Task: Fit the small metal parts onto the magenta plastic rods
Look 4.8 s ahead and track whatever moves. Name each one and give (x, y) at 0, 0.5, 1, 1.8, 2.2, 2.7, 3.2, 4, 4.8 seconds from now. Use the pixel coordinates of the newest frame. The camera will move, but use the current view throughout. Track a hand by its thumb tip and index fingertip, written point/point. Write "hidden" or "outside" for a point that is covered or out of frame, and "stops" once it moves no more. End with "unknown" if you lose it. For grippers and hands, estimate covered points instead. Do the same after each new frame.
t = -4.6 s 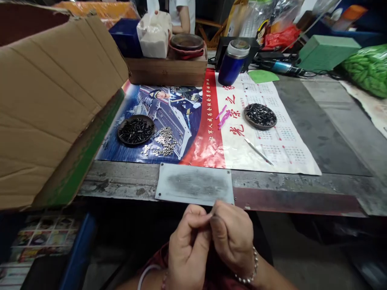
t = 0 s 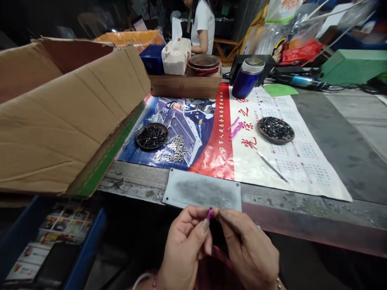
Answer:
magenta plastic rod: (209, 214) (215, 215) (219, 217) (215, 218) (215, 219) (215, 221) (217, 222) (208, 218) (207, 223)
small silver metal part: hidden (220, 217) (221, 218) hidden hidden (218, 223) (219, 224) (211, 220) (209, 225)
left hand: (211, 217)/(213, 215) (217, 218)/(215, 215) (215, 224)/(217, 224) (215, 226)/(221, 230) (215, 227)/(223, 229) (210, 226)/(217, 224) (210, 227)/(217, 227) (203, 227)/(208, 226) (201, 233)/(204, 240)
right hand: (223, 221)/(215, 215) (222, 215)/(221, 217) (222, 222)/(220, 221) (222, 217)/(215, 228) (223, 216)/(224, 242) (215, 224)/(212, 231) (218, 221)/(213, 229) (211, 222)/(205, 219) (208, 225)/(200, 228)

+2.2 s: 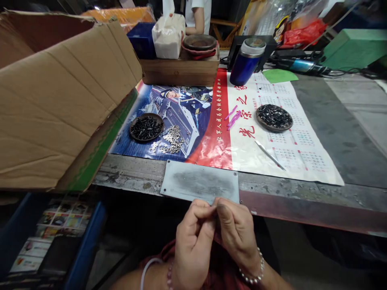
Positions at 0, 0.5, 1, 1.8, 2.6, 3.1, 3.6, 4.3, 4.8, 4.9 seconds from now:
magenta plastic rod: (212, 208) (213, 210) (214, 211) (206, 207) (204, 212) (203, 215) (205, 213) (207, 211) (207, 212) (204, 210)
small silver metal part: hidden (215, 211) (216, 213) (209, 209) (207, 214) (205, 218) (207, 216) (210, 212) (214, 219) (215, 220)
left hand: (213, 215)/(220, 217) (208, 214)/(215, 213) (207, 216)/(214, 215) (201, 216)/(206, 215) (199, 222)/(202, 228) (199, 222)/(204, 222) (199, 222)/(203, 221) (201, 220)/(203, 216) (202, 221)/(204, 220) (201, 221)/(204, 222)
right hand: (220, 205)/(222, 229) (212, 212)/(209, 220) (216, 210)/(211, 217) (209, 211)/(202, 208) (206, 214)/(197, 217) (200, 215)/(202, 223) (202, 212)/(203, 228) (205, 217)/(208, 214) (206, 214)/(209, 225) (210, 211)/(211, 231)

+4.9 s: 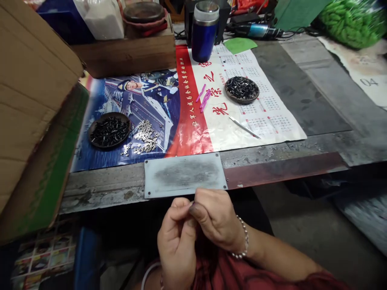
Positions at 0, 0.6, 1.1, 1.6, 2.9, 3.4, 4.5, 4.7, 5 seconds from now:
magenta plastic rod: (192, 205) (207, 216) (220, 215) (215, 209) (181, 211) (202, 204) (200, 206) (200, 211) (200, 210)
small silver metal part: (203, 212) (209, 218) hidden hidden hidden hidden hidden hidden hidden
left hand: (192, 215)/(194, 215) (197, 225)/(206, 224) (208, 229)/(220, 226) (206, 217)/(215, 217) (182, 216)/(181, 210) (204, 209)/(203, 203) (194, 213)/(201, 207) (190, 224)/(201, 218) (192, 222)/(200, 219)
right hand: (195, 206)/(203, 222) (208, 223)/(201, 221) (223, 218)/(211, 219) (215, 215)/(208, 215) unknown

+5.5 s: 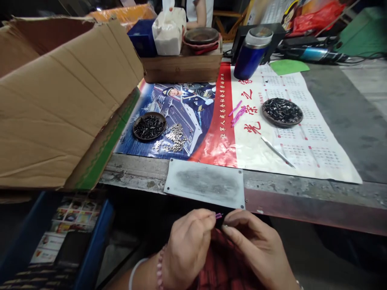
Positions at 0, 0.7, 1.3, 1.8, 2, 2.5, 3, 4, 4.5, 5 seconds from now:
magenta plastic rod: (218, 216) (221, 207) (222, 201) (224, 202) (224, 204) (225, 206) (226, 209) (228, 215) (223, 212) (223, 216)
small silver metal part: hidden hidden (231, 206) (228, 204) (227, 206) hidden hidden hidden hidden (225, 218)
left hand: (208, 223)/(218, 221) (225, 209)/(224, 211) (227, 204)/(224, 202) (227, 207)/(224, 207) (225, 210)/(224, 212) (223, 216)/(226, 219) (228, 221)/(232, 229) (221, 222)/(227, 223) (217, 220)/(224, 220) (217, 221)/(224, 221)
right hand: (224, 224)/(226, 229) (234, 213)/(229, 213) (234, 205)/(233, 207) (229, 204)/(229, 205) (228, 208)/(228, 209) (231, 207)/(226, 215) (235, 206)/(232, 219) (232, 216)/(230, 234) (224, 213)/(226, 237) (225, 218)/(219, 223)

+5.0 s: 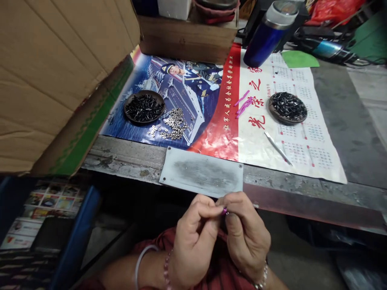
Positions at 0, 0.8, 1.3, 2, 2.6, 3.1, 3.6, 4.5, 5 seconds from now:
magenta plastic rod: (224, 211) (215, 205) (214, 206) (212, 208) (215, 208) (210, 212) (221, 219) (255, 243) (239, 236)
small silver metal part: (227, 213) hidden hidden hidden hidden (213, 215) (224, 222) hidden hidden
left hand: (217, 216)/(226, 217) (209, 212)/(213, 220) (208, 214)/(213, 216) (206, 215)/(211, 217) (209, 215)/(214, 214) (206, 218)/(212, 221) (214, 226)/(219, 225) (237, 249)/(256, 257) (235, 243)/(239, 253)
right hand: (226, 214)/(219, 218) (216, 207)/(209, 220) (217, 203)/(215, 224) (207, 209)/(210, 227) (212, 208)/(211, 219) (206, 214)/(211, 224) (221, 226)/(218, 234) (260, 246)/(242, 256) (249, 232)/(249, 243)

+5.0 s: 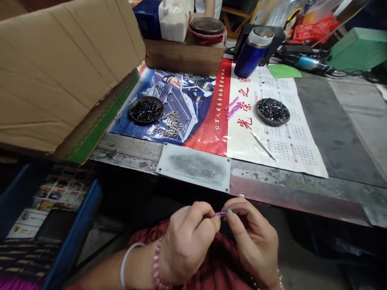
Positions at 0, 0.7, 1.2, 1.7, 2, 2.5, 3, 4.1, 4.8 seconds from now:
magenta plastic rod: (220, 213) (217, 209) (216, 205) (214, 201) (214, 202) (192, 187) (192, 193) (201, 194) (200, 192)
left hand: (215, 218)/(219, 227) (205, 212)/(218, 210) (208, 207)/(212, 210) (210, 206)/(215, 207) (210, 204)/(214, 205) (195, 190)/(193, 189) (194, 193)/(193, 192) (203, 196)/(203, 197) (202, 194)/(203, 194)
right hand: (229, 210)/(228, 219) (225, 203)/(222, 214) (213, 200)/(210, 216) (214, 203)/(211, 216) (219, 202)/(214, 210) (200, 202)/(203, 207) (190, 195)/(191, 196) (210, 197)/(204, 194) (212, 196)/(208, 191)

